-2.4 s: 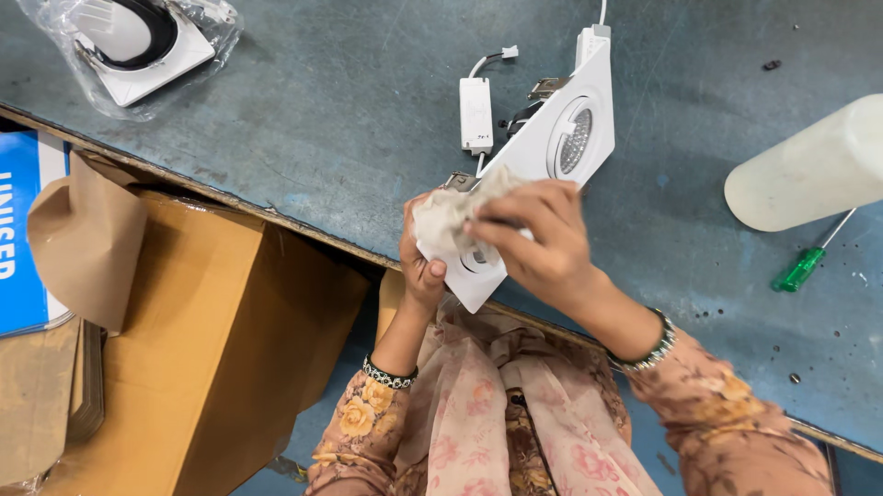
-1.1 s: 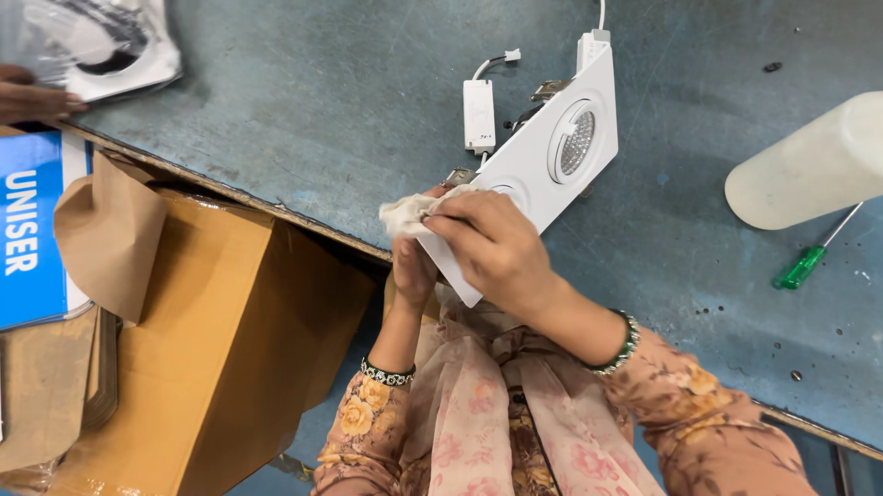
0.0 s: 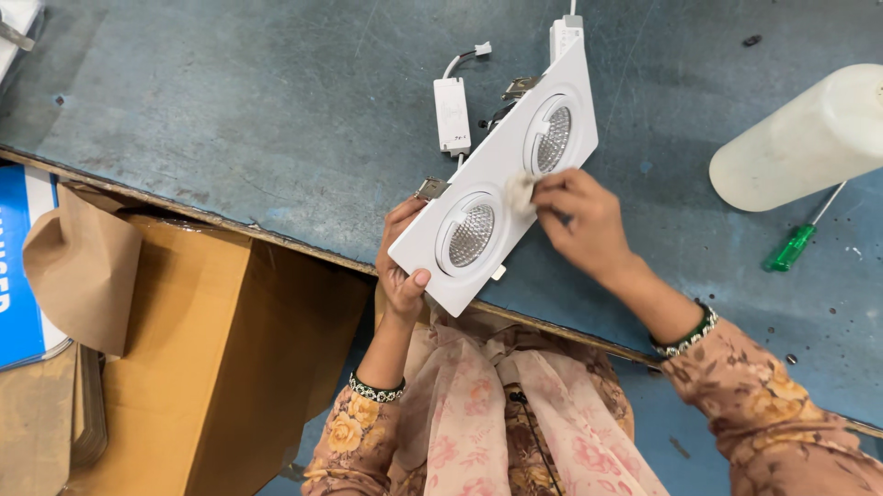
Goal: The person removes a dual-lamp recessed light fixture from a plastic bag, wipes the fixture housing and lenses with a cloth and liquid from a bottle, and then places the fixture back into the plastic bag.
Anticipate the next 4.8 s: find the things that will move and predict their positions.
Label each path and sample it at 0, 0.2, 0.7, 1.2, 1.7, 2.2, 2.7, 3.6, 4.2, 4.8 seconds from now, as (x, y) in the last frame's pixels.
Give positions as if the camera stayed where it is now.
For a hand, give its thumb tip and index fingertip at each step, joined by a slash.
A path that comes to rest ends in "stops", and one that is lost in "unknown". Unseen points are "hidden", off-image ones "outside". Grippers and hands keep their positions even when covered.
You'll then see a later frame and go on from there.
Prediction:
off-white wiping cloth: (520, 193) (483, 170) (475, 151) (562, 173) (565, 159) (581, 35) (515, 81) (532, 183) (603, 123) (569, 128)
left hand: (426, 273)/(431, 214) (427, 270)/(432, 213) (430, 280)/(427, 214) (432, 270)/(429, 209) (433, 270)/(428, 210) (439, 270)/(430, 213) stops
right hand: (539, 209)/(532, 200) (510, 191)/(499, 180) (501, 174)/(490, 171) (579, 181)/(574, 169) (550, 204)/(554, 187) (578, 88)/(577, 73) (532, 135)/(524, 129) (530, 219)/(525, 208) (608, 149)/(613, 138) (564, 158)/(569, 144)

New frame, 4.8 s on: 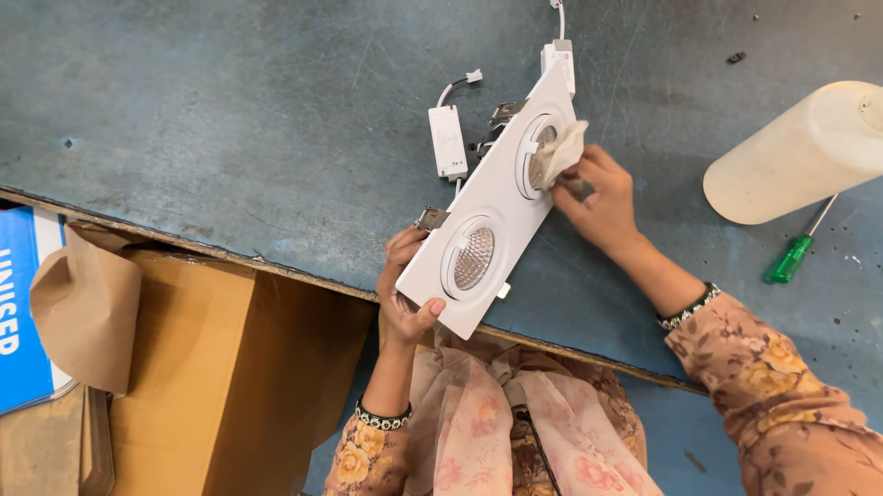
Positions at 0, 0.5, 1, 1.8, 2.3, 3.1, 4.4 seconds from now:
white dual-lamp recessed light fixture: (499, 205) (499, 205) (488, 206) (489, 211) (512, 215) (620, 282) (608, 278)
off-white wiping cloth: (560, 153) (548, 160) outside outside outside stops
left hand: (443, 301)/(431, 243) (438, 302)/(423, 243) (424, 301)/(412, 242) (423, 300)/(412, 241) (473, 291)/(443, 246) (651, 412)/(681, 388) (535, 202)/(505, 148)
right hand: (557, 181)/(560, 167) (543, 192)/(547, 183) outside (836, 142)/outside (683, 255)/(782, 195) (677, 270)/(698, 235) (680, 267)/(709, 236)

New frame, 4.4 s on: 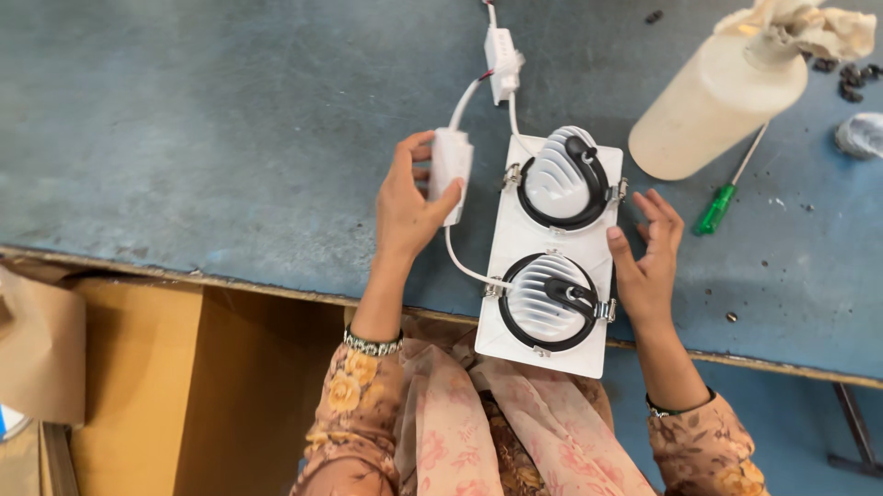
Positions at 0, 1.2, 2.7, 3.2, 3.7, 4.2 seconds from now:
left hand: (461, 184)/(427, 134) (530, 65)/(508, 41) (382, 259)/(385, 238) (381, 291)/(383, 271) (398, 321)/(405, 307) (434, 319)/(432, 310)
right hand: (613, 231)/(638, 197) (674, 217)/(673, 205) (682, 256)/(642, 249) (583, 268)/(583, 224) (588, 225)/(587, 208) outside/(459, 475)

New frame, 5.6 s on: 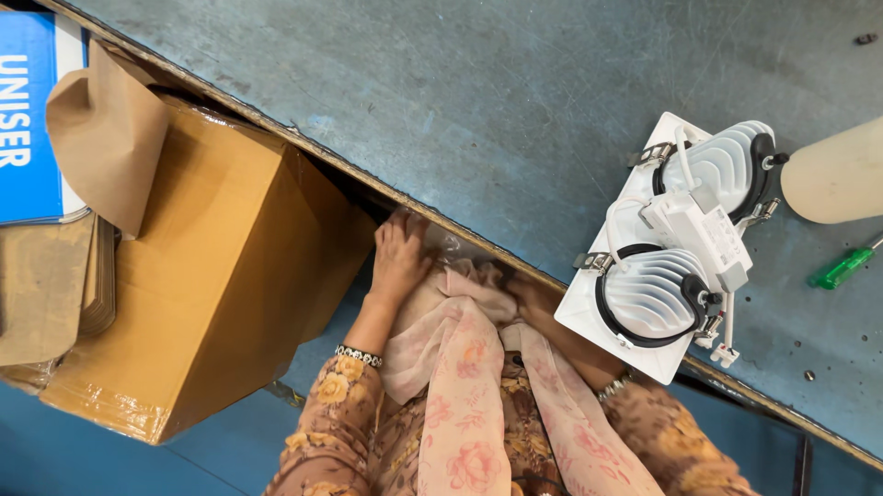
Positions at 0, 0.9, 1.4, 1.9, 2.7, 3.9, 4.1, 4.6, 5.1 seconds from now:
clear plastic bag: (447, 245) (446, 256) (418, 289) (469, 302) (631, 242) (180, 35) outside (443, 7) (517, 41)
left hand: (438, 255)/(428, 219) (430, 284)/(429, 282) (380, 253)/(378, 255) (352, 227)/(365, 207) (403, 208)/(405, 205) (233, 42)/(214, 34) (326, 10)/(310, 9) (524, 57)/(511, 28) (586, 124)/(587, 95)
right hand: (500, 290)/(496, 279) (463, 289)/(465, 263) (481, 314)/(470, 286) (551, 290)/(519, 282) (823, 290)/(780, 274) (739, 342)/(762, 321) (656, 363)/(648, 356) (619, 348)/(605, 334) (665, 358)/(678, 336)

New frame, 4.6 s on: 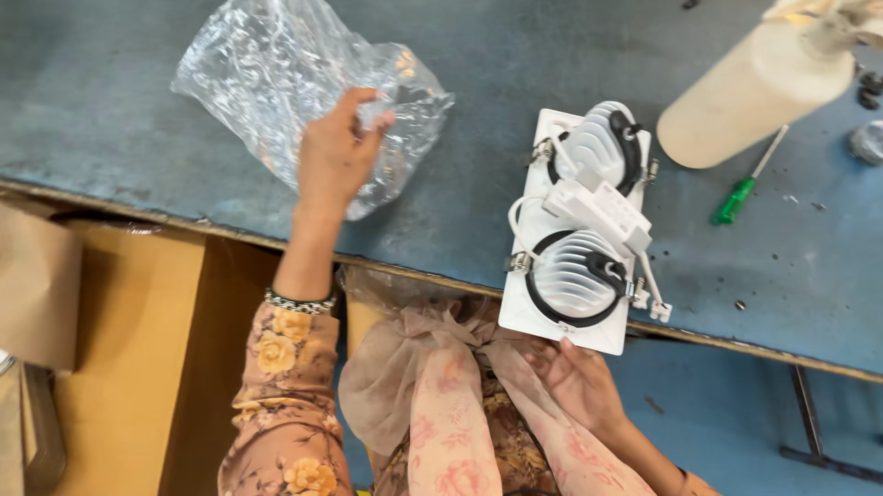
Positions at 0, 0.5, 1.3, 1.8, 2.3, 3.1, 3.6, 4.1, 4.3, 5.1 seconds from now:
white dual-lamp recessed light fixture: (579, 227) (598, 233) (600, 250) (507, 239) (476, 226) (449, 205) (441, 186) (442, 189) (440, 190) (446, 183)
clear plastic bag: (310, 96) (388, 106) (387, 106) (372, 84) (362, 66) (368, 56) (327, 100) (315, 92) (316, 69) (378, 58)
left hand: (395, 118)/(377, 98) (470, 157)/(464, 133) (465, 160)/(459, 130) (460, 112)/(453, 110) (427, 130)/(419, 122) (344, 194)/(335, 187) (368, 214)/(352, 196) (413, 131)/(431, 100) (429, 123)/(435, 102) (487, 175)/(484, 164)
right hand: (568, 345)/(553, 336) (614, 342)/(620, 318) (654, 366)/(643, 316) (583, 336)/(574, 285) (553, 306)/(543, 285) (510, 296)/(499, 266) (502, 273)/(495, 246) (493, 284)/(486, 250) (493, 281)/(486, 255) (489, 286)/(484, 262)

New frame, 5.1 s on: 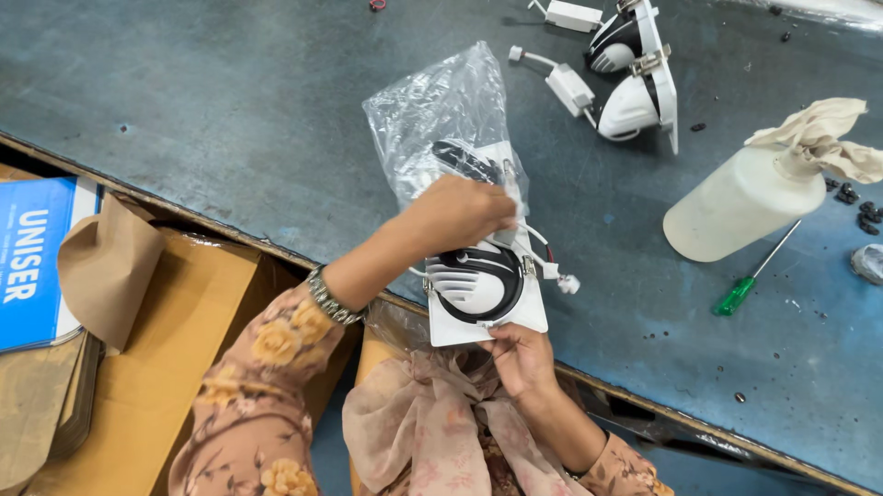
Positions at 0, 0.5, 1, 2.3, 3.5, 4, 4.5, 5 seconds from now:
white dual-lamp recessed light fixture: (476, 237) (476, 234) (483, 233) (450, 239) (421, 251) (464, 236) (471, 224) (463, 218)
clear plastic bag: (441, 127) (438, 141) (434, 151) (390, 163) (367, 128) (451, 180) (462, 205) (457, 203)
left hand: (508, 222)/(507, 215) (392, 234)/(386, 228) (411, 237)/(406, 237) (371, 286)/(374, 286) (483, 170)/(478, 174) (558, 263)/(552, 250) (437, 264)/(446, 255) (385, 274)/(379, 268)
right hand: (498, 328)/(497, 306) (496, 321)/(497, 299) (507, 322)/(507, 293) (494, 312)/(497, 287) (470, 333)/(462, 322) (494, 314)/(496, 280) (495, 307)/(497, 283) (496, 297)/(492, 268)

